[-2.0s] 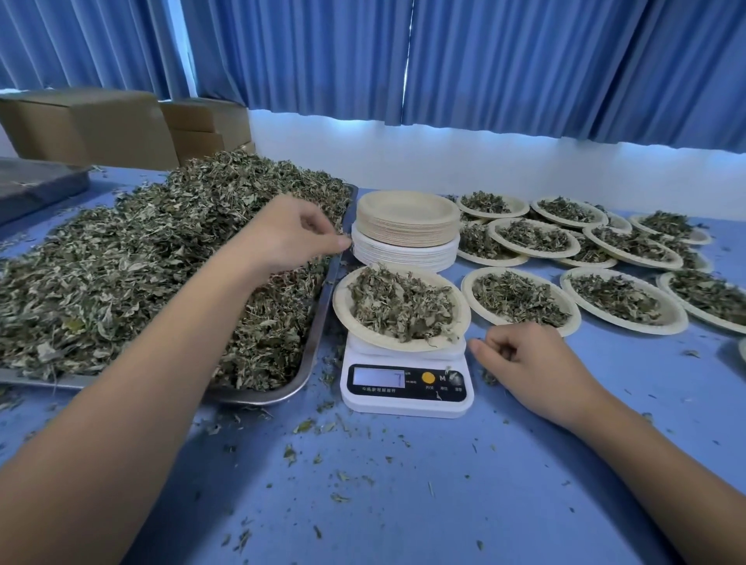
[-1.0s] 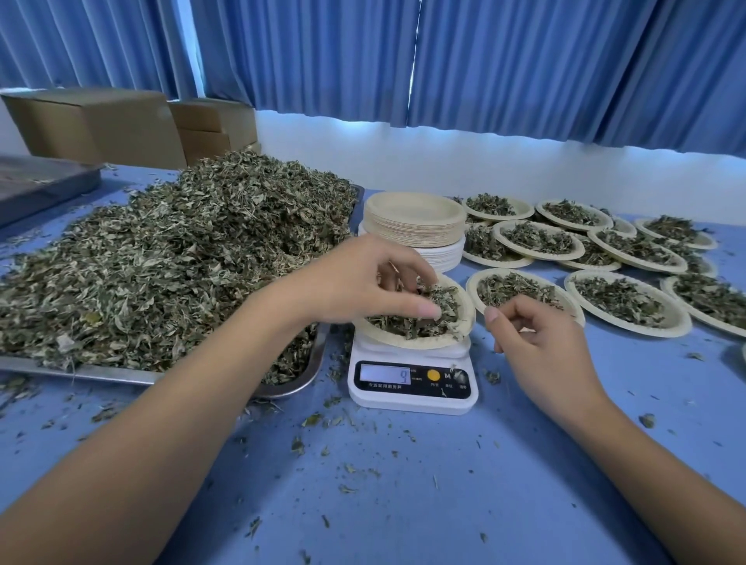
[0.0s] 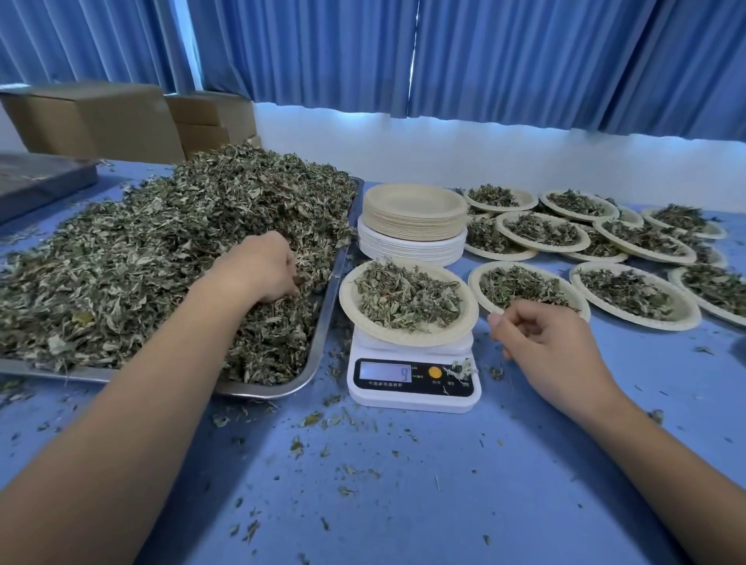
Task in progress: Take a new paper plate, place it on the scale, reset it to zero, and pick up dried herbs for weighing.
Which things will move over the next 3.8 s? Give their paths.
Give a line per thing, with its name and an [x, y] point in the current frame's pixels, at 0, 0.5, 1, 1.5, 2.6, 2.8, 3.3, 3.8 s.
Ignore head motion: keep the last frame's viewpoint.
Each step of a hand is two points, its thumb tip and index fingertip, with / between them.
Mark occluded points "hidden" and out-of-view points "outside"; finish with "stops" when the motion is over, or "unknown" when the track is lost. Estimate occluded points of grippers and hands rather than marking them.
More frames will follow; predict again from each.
left hand: [297, 290]/[292, 285] [351, 248]/[341, 262] [308, 266]/[309, 268] [296, 280]/[308, 277] [415, 277]/[411, 264] [401, 278]/[406, 271] [389, 289]/[393, 275] [385, 259]/[395, 252]

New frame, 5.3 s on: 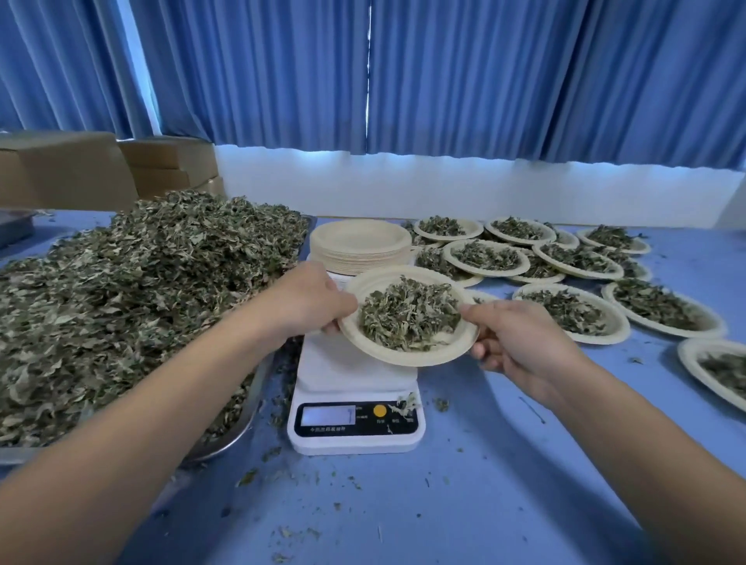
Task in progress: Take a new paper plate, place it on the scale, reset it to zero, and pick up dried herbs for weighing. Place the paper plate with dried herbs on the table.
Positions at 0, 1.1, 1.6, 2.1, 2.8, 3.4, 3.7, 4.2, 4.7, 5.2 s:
beige paper plate: [409, 315] [636, 308] [623, 305] stops
beige paper plate: [360, 237] [360, 237] [360, 237] [371, 237] [368, 225] [361, 338] stops
handful of dried herbs: hidden hidden hidden hidden hidden hidden hidden [269, 326] [256, 251] [266, 271]
left hand: [348, 306]/[337, 322] [576, 294]/[567, 293] [466, 242]/[467, 249] [361, 250]/[361, 255] [347, 230]/[347, 231] [336, 302]/[341, 314] [266, 336]/[262, 303] [256, 347]/[263, 307] [256, 263]/[249, 236] [262, 285]/[250, 244]
right hand: [456, 313]/[465, 321] [695, 304]/[702, 322] [497, 263]/[491, 278] [389, 271]/[384, 282] [403, 238]/[392, 236] [442, 348]/[440, 362] [439, 349]/[441, 366] [434, 350]/[439, 368] [427, 350]/[436, 366] [428, 350]/[439, 367]

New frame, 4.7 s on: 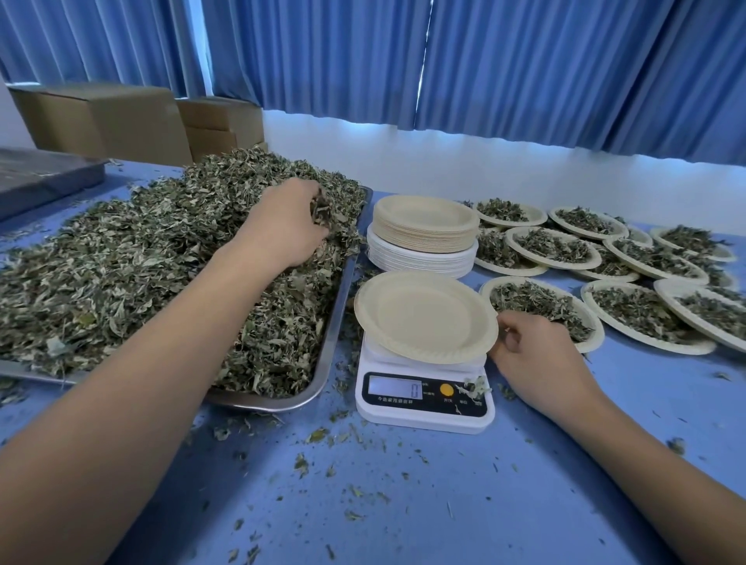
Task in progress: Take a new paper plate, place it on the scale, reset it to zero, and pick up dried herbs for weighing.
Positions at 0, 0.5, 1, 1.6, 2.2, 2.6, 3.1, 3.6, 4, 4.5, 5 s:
handful of dried herbs: [323, 215] [328, 237] [357, 209] [419, 306] [419, 306] [419, 306] [419, 306] [419, 306] hidden hidden hidden
left hand: [326, 227]/[321, 199] [329, 250]/[318, 208] [377, 211]/[374, 198] [339, 265]/[340, 269] [309, 272]/[323, 266] [302, 273]/[302, 265] [327, 245]/[339, 244] [444, 249]/[445, 243] [370, 236]/[372, 241] [317, 312]/[308, 299] [391, 278]/[385, 263]
right hand: [492, 335]/[501, 353] [491, 335]/[504, 354] [493, 335]/[503, 355] [491, 335]/[508, 355] [490, 334]/[507, 355] [490, 336]/[510, 355] [487, 337]/[506, 355] [487, 335]/[504, 353] [486, 335]/[505, 353] [484, 335]/[498, 353] [497, 304]/[491, 329]

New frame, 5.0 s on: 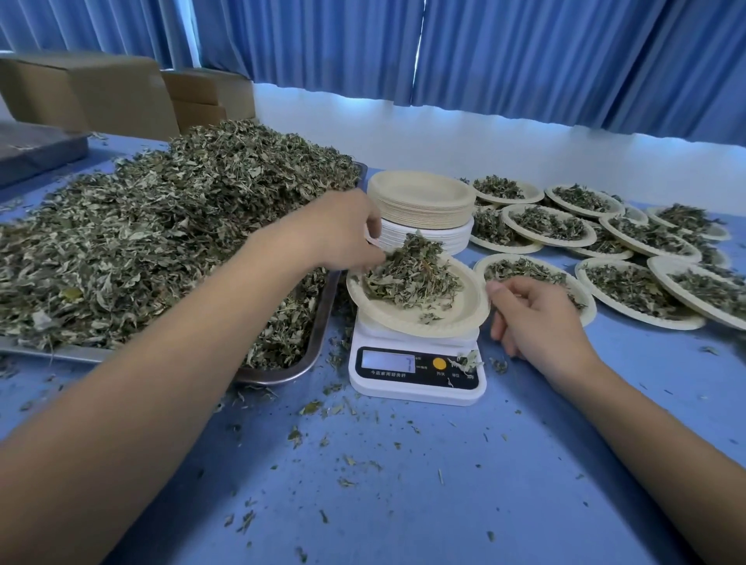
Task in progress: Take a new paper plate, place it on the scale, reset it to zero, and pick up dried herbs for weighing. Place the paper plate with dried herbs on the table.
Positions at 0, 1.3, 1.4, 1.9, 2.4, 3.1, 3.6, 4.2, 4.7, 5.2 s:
beige paper plate: [417, 292] [630, 237] [626, 221] [578, 197] stops
beige paper plate: [421, 190] [421, 190] [421, 190] [421, 190] [421, 190] [421, 190] [442, 193] [435, 193] [428, 189] [432, 292]
left hand: [385, 254]/[379, 239] [579, 216]/[597, 196] [575, 202]/[597, 185] [544, 179]/[556, 177] [530, 169]/[537, 172] [450, 200]/[443, 208] [440, 201]/[427, 213] [436, 193]/[418, 206] [430, 206]/[419, 210] [442, 288]/[442, 288]
right hand: [491, 280]/[485, 305] [684, 238]/[674, 249] [681, 221]/[675, 231] [625, 192]/[624, 195] [609, 182]/[603, 199] [469, 248]/[478, 268] [481, 245]/[479, 263] [453, 196]/[440, 198] [457, 209]/[450, 209] [496, 297]/[509, 325]

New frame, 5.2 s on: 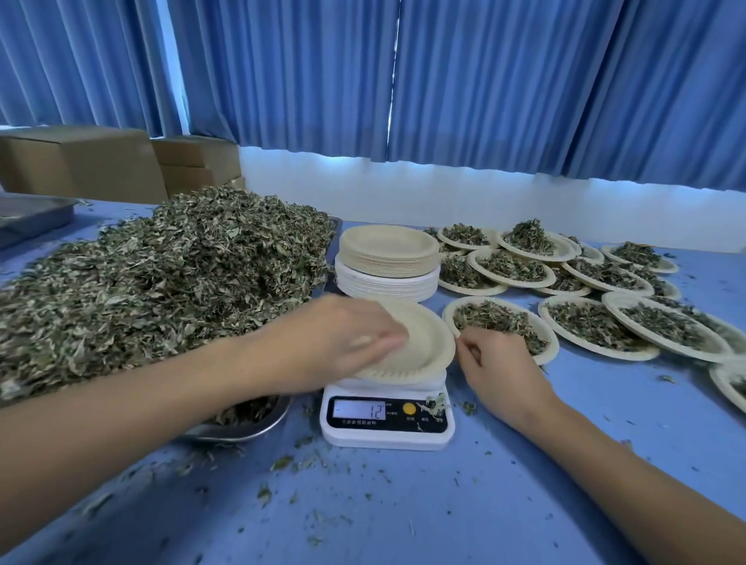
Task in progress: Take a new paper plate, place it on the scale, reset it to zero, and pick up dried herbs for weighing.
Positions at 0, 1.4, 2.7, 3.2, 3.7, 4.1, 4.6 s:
beige paper plate: [399, 338] [382, 341] stops
left hand: [402, 335]/[406, 334] [262, 304]/[277, 298] [350, 282]/[363, 279] [282, 354]/[294, 334] [267, 325]/[271, 312] [307, 264]/[305, 246] [356, 266]/[358, 255]
right hand: [463, 339]/[475, 365] [446, 361]/[464, 367] [449, 357]/[464, 370] [448, 359]/[467, 369] [446, 359]/[453, 372] [445, 361]/[449, 374] [445, 360]/[465, 372]

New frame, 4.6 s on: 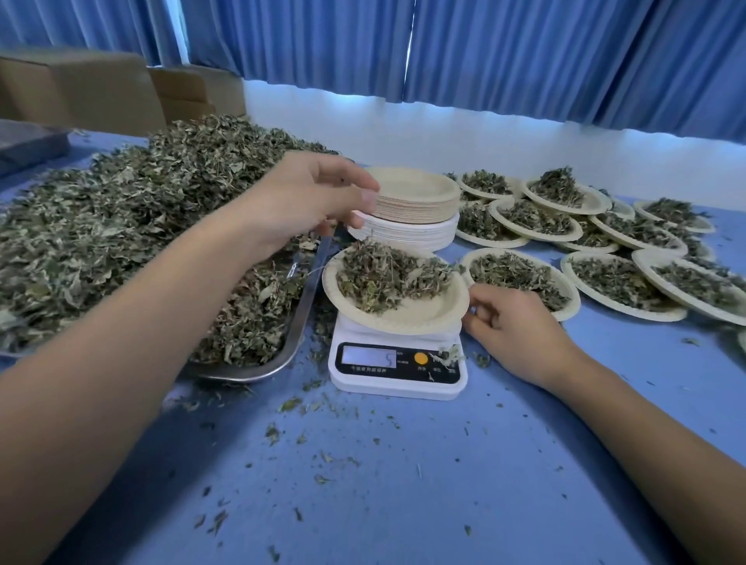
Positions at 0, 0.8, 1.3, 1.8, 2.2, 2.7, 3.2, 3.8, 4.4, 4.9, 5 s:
left hand: [373, 206]/[375, 194] [294, 291]/[302, 278] [372, 219]/[370, 206] [413, 273]/[410, 260] [398, 233]/[393, 223] [346, 187]/[343, 183] [299, 271]/[288, 271] [294, 287]/[298, 284] [310, 221]/[324, 215] [364, 269]/[387, 251] [361, 271]/[382, 256]

